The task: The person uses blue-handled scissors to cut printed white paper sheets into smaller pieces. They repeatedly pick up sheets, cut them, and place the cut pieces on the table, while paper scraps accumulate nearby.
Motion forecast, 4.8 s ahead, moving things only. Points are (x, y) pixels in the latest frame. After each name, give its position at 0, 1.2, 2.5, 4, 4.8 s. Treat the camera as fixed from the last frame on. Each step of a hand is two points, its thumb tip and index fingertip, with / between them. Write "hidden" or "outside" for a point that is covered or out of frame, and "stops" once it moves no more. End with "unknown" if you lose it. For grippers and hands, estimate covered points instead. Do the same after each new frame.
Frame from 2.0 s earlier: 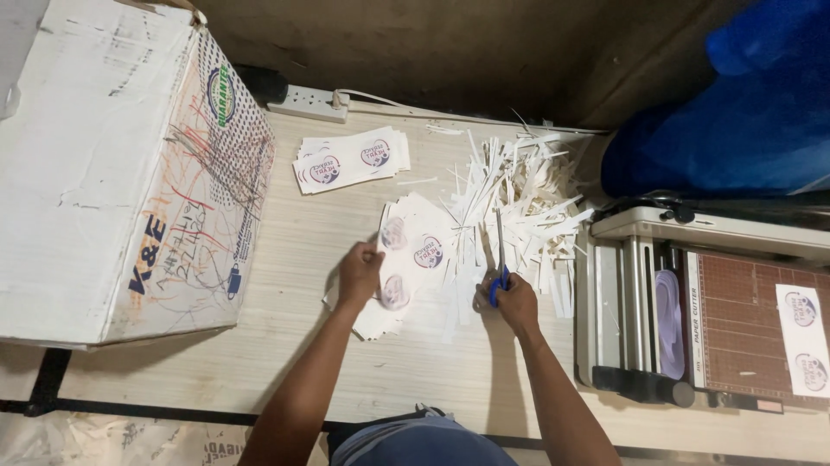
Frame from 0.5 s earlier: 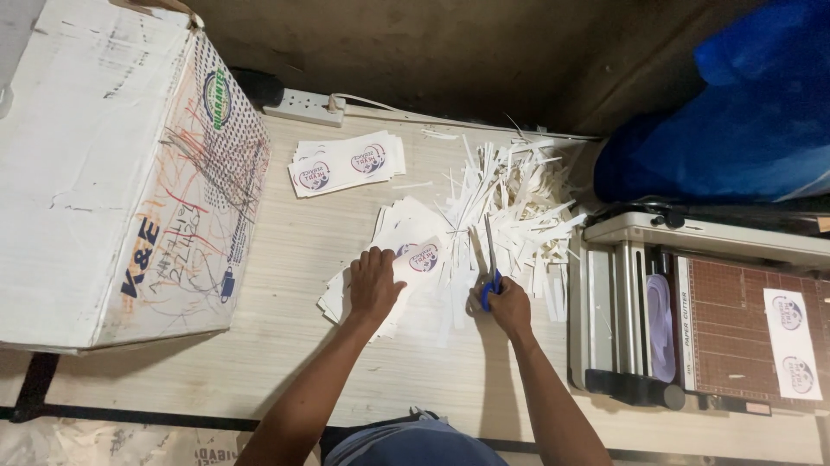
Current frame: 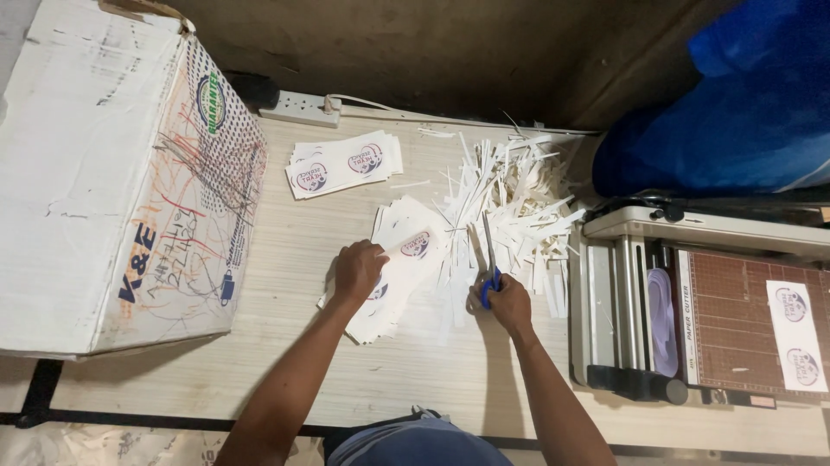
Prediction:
blue-handled scissors: (492, 268) (491, 266) (489, 267) (453, 274) (470, 272)
white paper sheet with two printed logos: (389, 264) (335, 164) (340, 169) stops
white paper sheet with two printed logos: (396, 277) (396, 277) (397, 259) (385, 211) (405, 206)
left hand: (386, 258)/(381, 255) (342, 178)/(336, 178) (385, 257)/(378, 257) (441, 221)/(439, 211) (462, 223)/(457, 216)
right hand: (481, 286)/(485, 289) (485, 287)/(487, 287) (482, 289)/(488, 291) (431, 301)/(438, 299) (446, 292)/(456, 303)

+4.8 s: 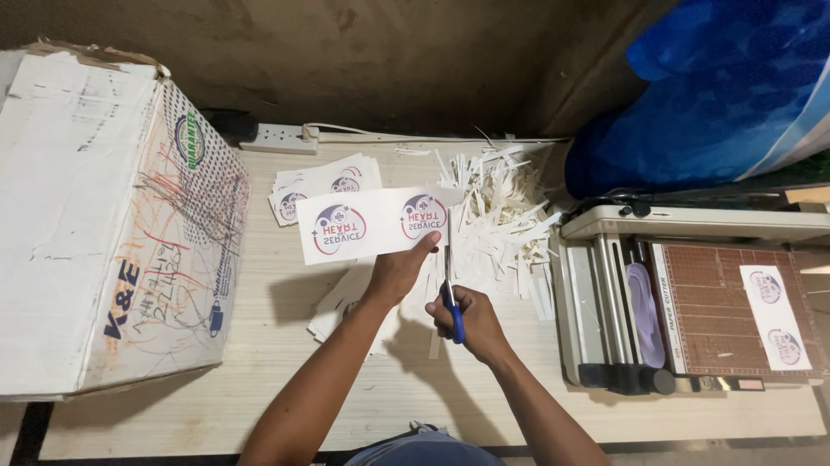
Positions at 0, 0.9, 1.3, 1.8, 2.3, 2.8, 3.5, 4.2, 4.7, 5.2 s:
blue-handled scissors: (449, 282) (453, 285) (466, 278) (502, 253) (458, 279) (436, 285) (442, 280) (447, 272) (457, 273) (464, 269)
white paper sheet with two printed logos: (379, 224) (386, 229) (402, 234) (424, 238) (404, 212) (398, 188) (411, 194) (416, 200) (426, 214) (434, 222)
left hand: (436, 235)/(432, 230) (441, 247)/(436, 245) (455, 256)/(446, 252) (435, 284)/(442, 272) (418, 241)/(413, 226) (412, 228)/(410, 211) (421, 237)/(413, 206) (427, 246)/(421, 218) (434, 261)/(430, 237) (439, 269)/(435, 246)
right hand: (427, 304)/(438, 314) (433, 307)/(438, 312) (442, 295)/(451, 304) (466, 277)/(471, 274) (434, 305)/(439, 301) (418, 314)/(425, 315) (422, 303)/(431, 312) (426, 295)/(438, 308) (431, 281)/(433, 290) (437, 269)/(436, 278)

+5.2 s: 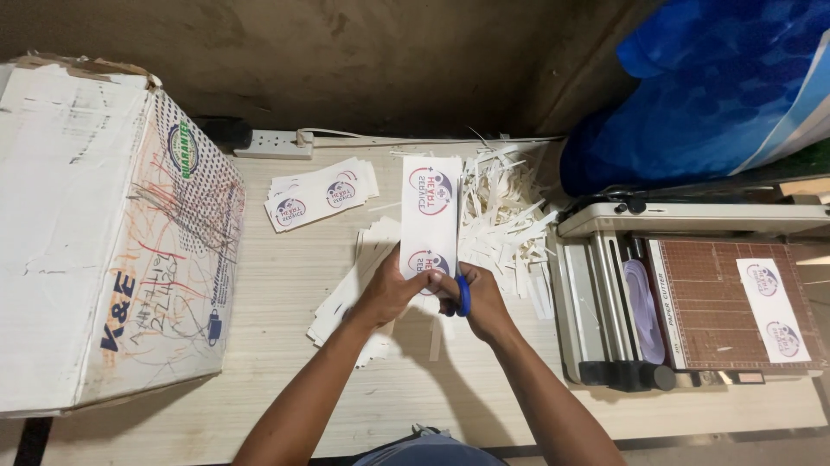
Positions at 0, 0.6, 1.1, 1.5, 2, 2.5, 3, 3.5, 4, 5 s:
blue-handled scissors: (460, 272) (467, 266) (516, 229) (506, 241) (448, 277) (436, 285) (438, 283) (446, 274) (470, 267) (438, 301)
white paper sheet with two printed logos: (429, 225) (438, 237) (440, 276) (416, 247) (360, 240) (361, 232) (364, 231) (377, 239) (384, 233) (396, 187)
left hand: (435, 272)/(431, 250) (440, 283)/(437, 256) (420, 312)/(415, 268) (380, 264)/(391, 252) (411, 241)/(411, 235) (413, 233)/(412, 225) (417, 234)/(416, 223) (428, 248)/(425, 240) (429, 261)/(431, 249) (405, 230)/(402, 209)
right hand: (433, 272)/(433, 282) (439, 264)/(440, 273) (482, 244)/(486, 244) (474, 259)/(476, 260) (426, 302)/(430, 302) (417, 308)/(424, 314) (417, 307)/(428, 315) (423, 297)/(431, 303) (447, 287)/(445, 289) (418, 329)/(425, 327)

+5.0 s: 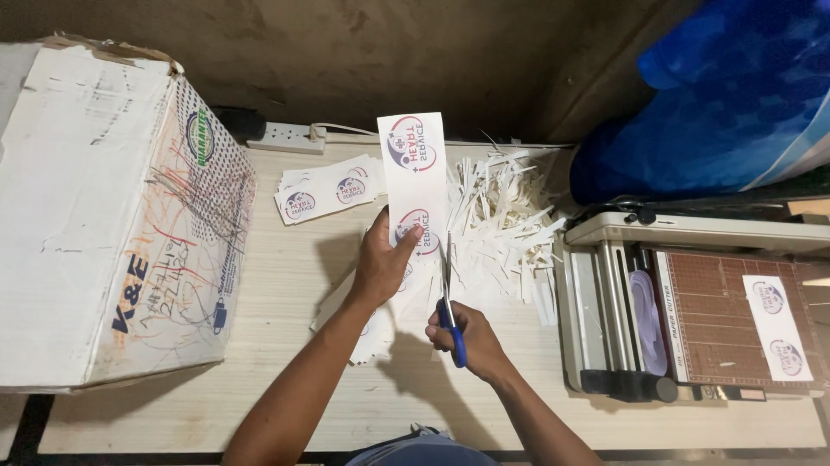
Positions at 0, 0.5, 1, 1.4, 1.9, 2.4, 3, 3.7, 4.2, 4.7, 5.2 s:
blue-handled scissors: (447, 302) (450, 295) (449, 293) (458, 282) (457, 278) (467, 277) (479, 271) (477, 273) (481, 278) (489, 278) (473, 291)
white paper sheet with two printed logos: (415, 185) (421, 184) (420, 182) (436, 198) (436, 197) (449, 214) (457, 227) (454, 242) (412, 271) (372, 255) (320, 196)
left hand: (421, 229)/(419, 208) (428, 225)/(425, 206) (428, 223)/(423, 199) (436, 239)/(436, 215) (436, 239)/(435, 213) (444, 253)/(444, 233) (447, 267)/(449, 248) (449, 276)/(451, 257) (392, 251)/(394, 247) (343, 265)/(345, 264) (298, 211)/(299, 210)
right hand: (427, 329)/(433, 327) (430, 318)/(436, 326) (429, 315)/(439, 326) (433, 305)/(441, 312) (433, 300)/(443, 312) (441, 286)/(444, 293) (452, 271)/(449, 276) (452, 275)/(451, 279) (460, 304)/(465, 303) (464, 288)/(473, 297) (456, 308)/(473, 315)

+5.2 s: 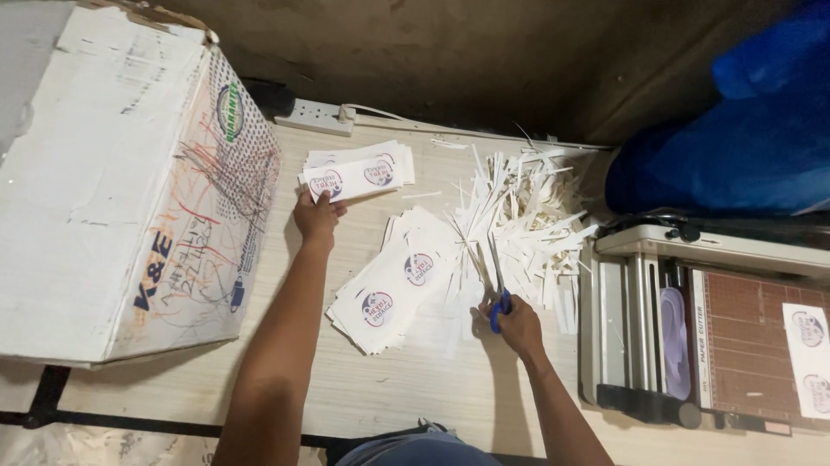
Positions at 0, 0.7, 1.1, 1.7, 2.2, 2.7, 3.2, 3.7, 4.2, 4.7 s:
blue-handled scissors: (499, 289) (504, 291) (504, 290) (511, 289) (505, 287) (506, 288) (506, 283) (519, 270) (481, 289) (473, 286)
white paper sheet with two printed logos: (351, 176) (367, 181) stops
white paper sheet with two printed logos: (397, 289) (397, 289) (397, 289) (397, 289) (397, 289) (409, 282) (437, 285) (441, 259) (394, 225) (403, 218)
left hand: (327, 190)/(328, 189) (426, 275)/(417, 245) (422, 267)/(420, 246) (505, 266)/(501, 233) (428, 299)/(417, 270) (412, 290)/(416, 268) (430, 296)/(455, 284) (463, 305)/(458, 278) (454, 239)/(449, 228) (465, 231)/(460, 222)
right hand: (480, 305)/(497, 313) (487, 307)/(503, 316) (487, 306)/(503, 317) (492, 302)/(501, 311) (490, 303)/(500, 313) (498, 309)/(500, 309) (487, 292)/(490, 299) (489, 283)/(492, 285) (457, 318)/(461, 312) (450, 314)/(455, 311)

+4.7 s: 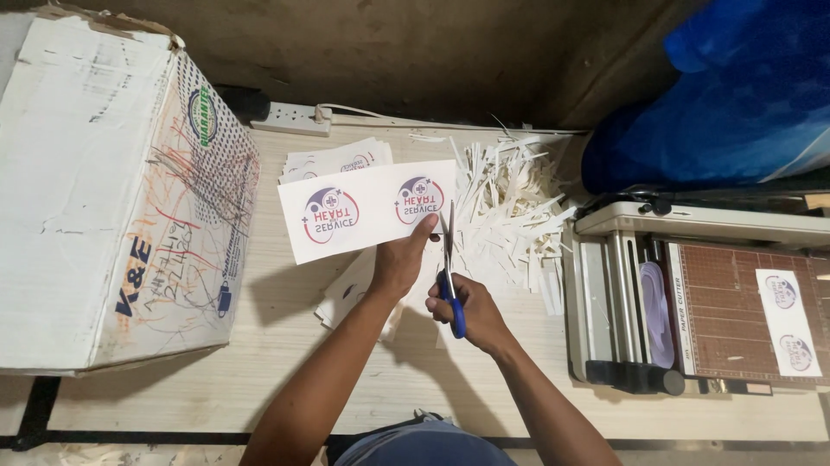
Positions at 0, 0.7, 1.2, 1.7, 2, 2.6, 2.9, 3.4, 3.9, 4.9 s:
blue-handled scissors: (449, 272) (458, 265) (466, 261) (505, 248) (506, 242) (450, 279) (454, 275) (455, 272) (457, 271) (465, 257)
white paper sheet with two printed logos: (372, 210) (389, 212) (400, 222) (424, 205) (463, 195) (427, 163) (432, 161) (436, 157) (438, 159) (445, 179)
left hand: (434, 217)/(430, 209) (447, 224)/(445, 217) (456, 237)/(453, 231) (447, 253)/(448, 237) (453, 251)/(452, 235) (427, 216)/(423, 204) (430, 214)/(428, 201) (433, 212)/(430, 194) (435, 213)/(433, 200) (442, 232)/(437, 221)
right hand: (428, 301)/(433, 298) (435, 290)/(444, 297) (443, 282)/(451, 291) (479, 263)/(473, 262) (472, 261)/(478, 263) (431, 307)/(436, 306) (433, 302)/(438, 304) (436, 298)/(440, 303) (435, 295)/(444, 303) (441, 279)/(450, 291)

